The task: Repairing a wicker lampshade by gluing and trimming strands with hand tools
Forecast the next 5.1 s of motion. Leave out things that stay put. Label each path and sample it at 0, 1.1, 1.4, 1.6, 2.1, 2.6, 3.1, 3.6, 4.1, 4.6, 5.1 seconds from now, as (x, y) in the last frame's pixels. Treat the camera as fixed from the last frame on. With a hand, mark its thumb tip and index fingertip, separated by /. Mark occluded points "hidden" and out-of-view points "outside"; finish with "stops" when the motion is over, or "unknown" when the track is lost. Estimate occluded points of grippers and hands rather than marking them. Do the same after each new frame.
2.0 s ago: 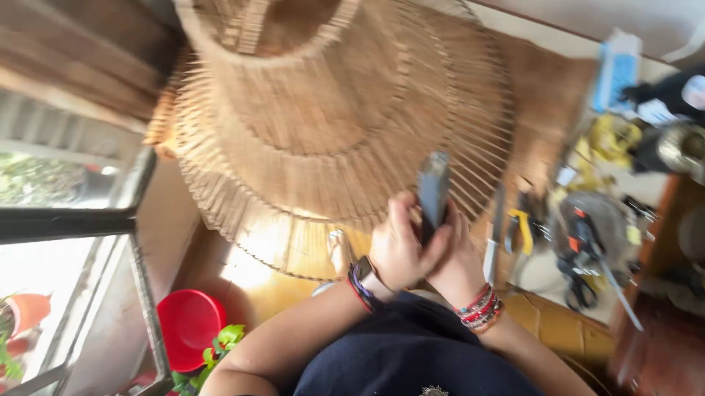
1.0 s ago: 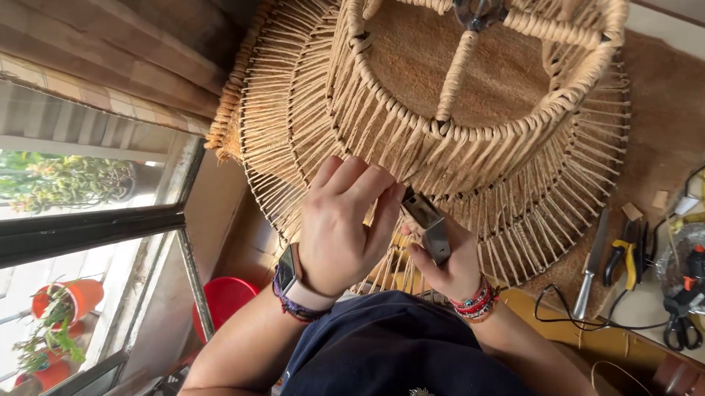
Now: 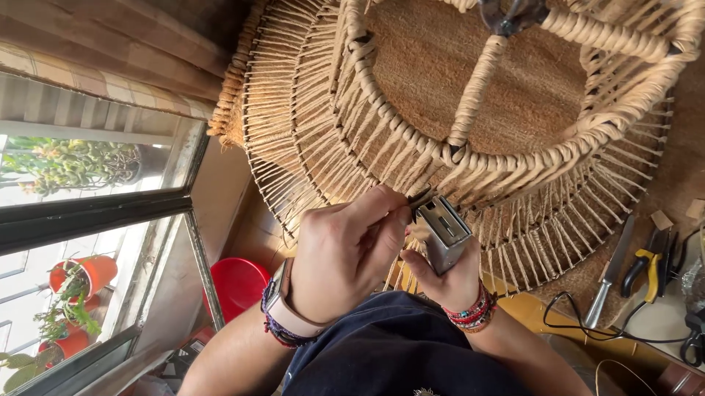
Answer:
gray metal plier stapler: (444, 232) (444, 229) (444, 237) (461, 241) (496, 265) (503, 292) (633, 300) (614, 269) (612, 259) (621, 269) (621, 269)
yellow and black needle-nose pliers: (650, 264) (650, 264) (650, 264) (650, 264) (650, 264) (650, 264) (650, 264) (650, 264) (685, 276) (656, 311) (450, 261)
loose tan wicker strand: (414, 198) (407, 202) (409, 214) (425, 211) (450, 225) (441, 215) hidden hidden hidden hidden (414, 204)
left hand: (401, 216)/(409, 219) (397, 219)/(398, 227) (400, 221)/(406, 227) (409, 227)/(429, 234) (443, 220)/(452, 202) (443, 236)/(414, 212) (670, 353)/(676, 281) (629, 297)/(605, 250) (620, 285)/(611, 238) (596, 382)/(608, 355) (414, 209)/(409, 200)
right hand: (407, 250)/(415, 234) (409, 243)/(424, 248) (411, 264)/(415, 249) (420, 268)/(427, 245) (448, 287)/(448, 266) (453, 307)/(463, 295) (558, 349)/(595, 325) (649, 271)/(666, 259) (669, 302)/(659, 298) (641, 347)/(616, 334) (448, 288)/(428, 269)

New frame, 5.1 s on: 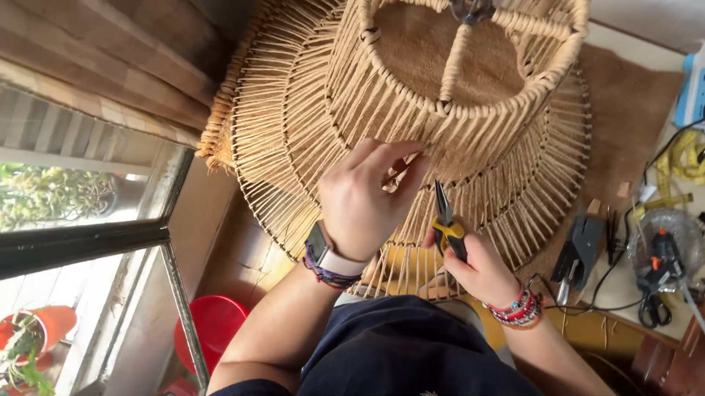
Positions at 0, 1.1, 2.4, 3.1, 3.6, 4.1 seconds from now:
yellow and black needle-nose pliers: (447, 229) (429, 195) (470, 222) (603, 238) (618, 243) (618, 243)
black and orange hot glue gun: (664, 259) (664, 259) (664, 259) (664, 259) (676, 253) (683, 254)
small brown paper patch: (594, 206) (594, 206) hidden hidden hidden outside
left hand: (424, 160)/(420, 150) (413, 161)/(415, 154) (485, 204)/(475, 172) (600, 194)/(594, 189) (560, 196)/(557, 186) (697, 241)/(687, 255)
right hand: (448, 256)/(428, 240) (409, 224)/(407, 220) (462, 254)/(445, 235) (577, 256)/(610, 242) (639, 270)/(666, 271) (648, 263)/(653, 267)

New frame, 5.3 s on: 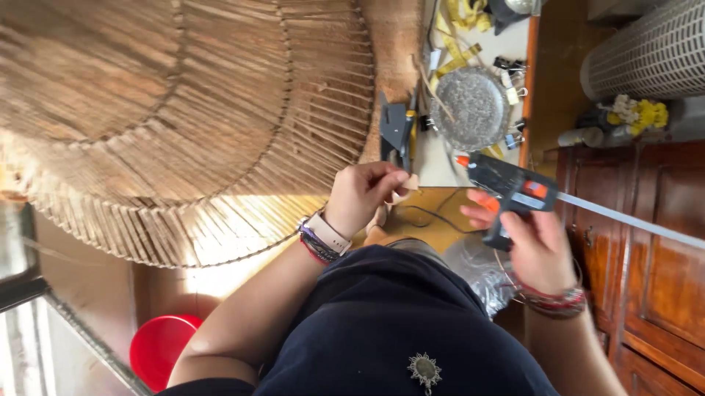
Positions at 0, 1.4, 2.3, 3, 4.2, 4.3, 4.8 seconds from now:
black and orange hot glue gun: (510, 189) (504, 214) (503, 204) (510, 178) (490, 110) stops
small brown paper patch: (410, 183) (405, 209) (407, 205) (431, 182) (60, 165) outside outside
left hand: (406, 175)/(406, 181) (403, 201)/(382, 216) (406, 199)/(397, 210) (430, 176)/(421, 188) (63, 172)/(58, 158) outside outside
right hand: (501, 213)/(497, 185) (508, 236)/(517, 219) (503, 221)/(512, 214) (513, 190)/(516, 184) (399, 106)/(397, 90) (288, 144)/(279, 135) outside

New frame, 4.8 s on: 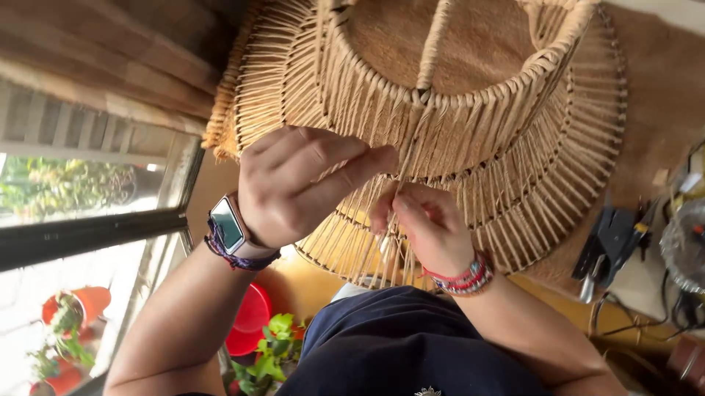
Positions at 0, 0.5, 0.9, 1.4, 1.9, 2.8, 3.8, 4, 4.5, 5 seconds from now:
small brown paper patch: (393, 157) (415, 146) (418, 149) (423, 156) hidden hidden (407, 169) (405, 162) (412, 166) (415, 166)
loose tan wicker strand: (401, 181) (406, 176) (404, 176) (402, 176) (413, 188) (399, 169) (407, 163) (408, 155) (415, 158) (418, 156)
left hand: (386, 166)/(387, 154) (401, 153)/(416, 152) (406, 156)/(415, 161) (425, 170)/(438, 185) (433, 159)/(426, 166) (404, 165)/(447, 167) (410, 181)/(405, 165) (403, 177)/(402, 165) (409, 182)/(414, 164) (417, 182)/(412, 174)
right hand: (397, 198)/(381, 226) (381, 206)/(378, 215) (383, 204)/(385, 212) (385, 220)/(399, 233) (393, 208)/(386, 221) (387, 208)/(380, 207) (387, 207)/(390, 212) (397, 201)/(388, 214) (426, 164)/(414, 181) (429, 168)/(421, 179)

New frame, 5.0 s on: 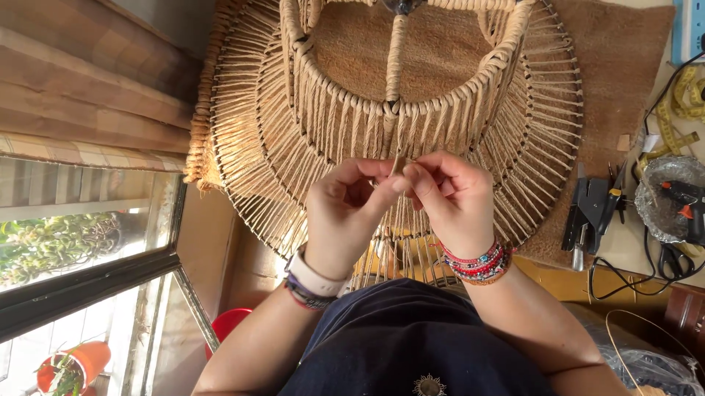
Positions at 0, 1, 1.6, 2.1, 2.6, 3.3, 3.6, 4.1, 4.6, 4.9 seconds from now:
black-handled scissors: (671, 260) (671, 260) (671, 260) (669, 256) (646, 253) (670, 275) (557, 248) (446, 227) (426, 245) (420, 227)
loose tan wicker strand: (399, 156) (405, 158) hidden hidden hidden hidden hidden (381, 159) (396, 153) (398, 154)
left hand: (402, 180)/(396, 173) (399, 150)/(397, 164) (602, 275)/(610, 264) (660, 270)/(658, 266) (627, 269)/(638, 251) (648, 252)/(660, 244) (568, 270)/(586, 249) (374, 172)/(375, 158) (404, 176)/(398, 163) (403, 175)/(397, 160)
right hand: (411, 166)/(405, 177) (410, 165)/(404, 171) (565, 241)/(557, 240) (669, 270)/(675, 257) (647, 268)/(651, 262) (670, 305)/(663, 279) (560, 287)/(551, 255) (433, 264)/(435, 231) (407, 279)/(409, 246) (394, 259)/(401, 235)

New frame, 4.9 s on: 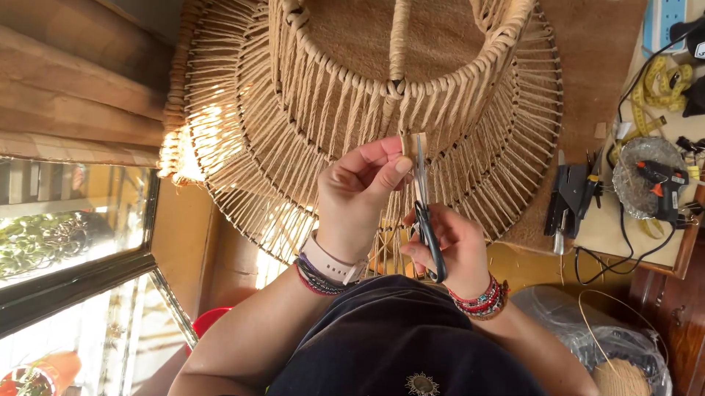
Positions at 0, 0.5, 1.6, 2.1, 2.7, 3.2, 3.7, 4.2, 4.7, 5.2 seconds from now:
black and orange hot glue gun: (664, 181) (664, 181) (664, 181) (664, 181) (664, 181) (635, 169) outside (655, 238) (532, 199) (497, 172)
black-handled scissors: (425, 215) (424, 210) (419, 200) (487, 229) (570, 182) (581, 167) (648, 181) hidden hidden hidden
small brown paper patch: (414, 144) (407, 144) (403, 144) hidden hidden hidden hidden hidden (389, 149) (393, 153)
loose tan wicker strand: (405, 137) (404, 137) (402, 138) hidden hidden hidden hidden (421, 178) (391, 141) (392, 148)
left hand: (412, 159)/(403, 144) (412, 161)/(403, 143) (407, 157)/(399, 144) (473, 227)/(489, 218) (570, 208)/(582, 183) (577, 202)/(584, 183) (644, 204)/(630, 201) (446, 221)/(447, 207) (385, 170)/(383, 147) (387, 177)/(389, 151)
right hand: (399, 248)/(405, 223) (395, 245)/(400, 224) (392, 231)/(397, 220) (457, 256)/(464, 222) (642, 239)/(641, 235) (629, 190)/(640, 188) outside (656, 280)/(622, 250) (528, 226)/(507, 206) (494, 188)/(483, 192)

